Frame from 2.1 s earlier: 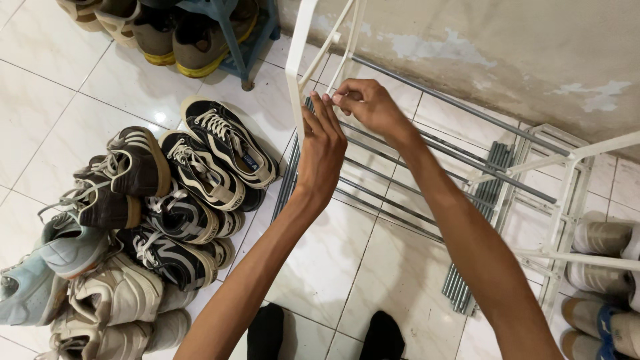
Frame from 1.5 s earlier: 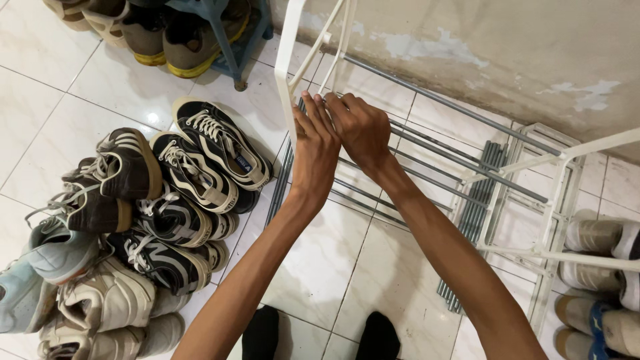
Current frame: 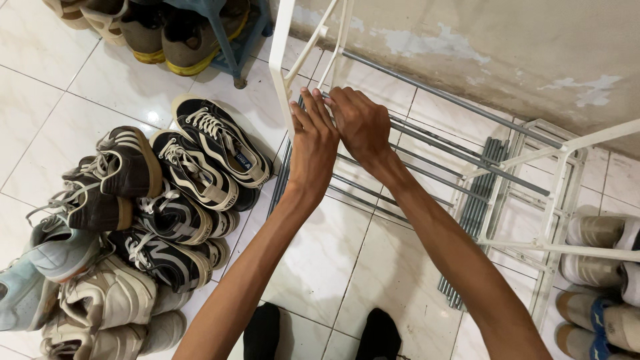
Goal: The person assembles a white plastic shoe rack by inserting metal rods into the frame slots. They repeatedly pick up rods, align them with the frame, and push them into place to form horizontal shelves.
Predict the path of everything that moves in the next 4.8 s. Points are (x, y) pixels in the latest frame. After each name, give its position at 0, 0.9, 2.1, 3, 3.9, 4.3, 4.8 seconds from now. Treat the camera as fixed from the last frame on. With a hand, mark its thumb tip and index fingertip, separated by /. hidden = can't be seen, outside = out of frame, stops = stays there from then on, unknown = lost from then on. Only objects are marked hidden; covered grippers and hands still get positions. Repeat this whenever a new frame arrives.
right hand: (326, 101)/(335, 103) (327, 102)/(328, 93) (325, 101)/(327, 92) (327, 99)/(326, 100) (325, 100)/(331, 99) (332, 85)/(335, 90) (331, 97)/(336, 96)

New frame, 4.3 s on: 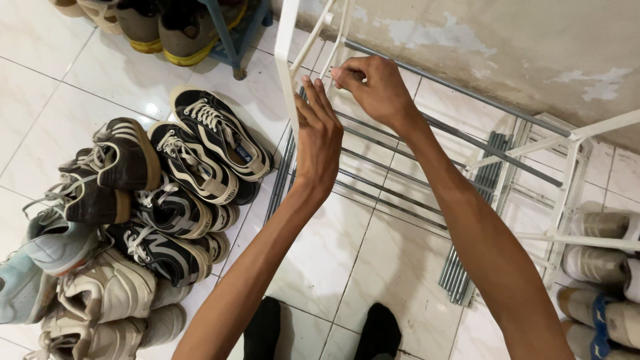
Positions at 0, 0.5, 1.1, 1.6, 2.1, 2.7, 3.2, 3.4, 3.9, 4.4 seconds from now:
grey metal rod: (445, 130) (439, 133) (430, 124) (425, 116) (418, 114) (409, 112) (406, 110) (403, 110) stops
left hand: (315, 127)/(317, 83) (318, 126)/(314, 85) (367, 126)/(376, 118) (486, 148)/(496, 131) (522, 164)/(539, 158) (526, 160)/(524, 159) (518, 158)/(532, 158) (515, 157)/(530, 157) (533, 164)/(528, 160) (527, 165)/(541, 163)
right hand: (333, 74)/(337, 80) (333, 87)/(338, 86) (394, 83)/(401, 87) (506, 154)/(525, 133) (506, 199)/(533, 170) (513, 198)/(540, 170) (508, 199)/(537, 174) stops

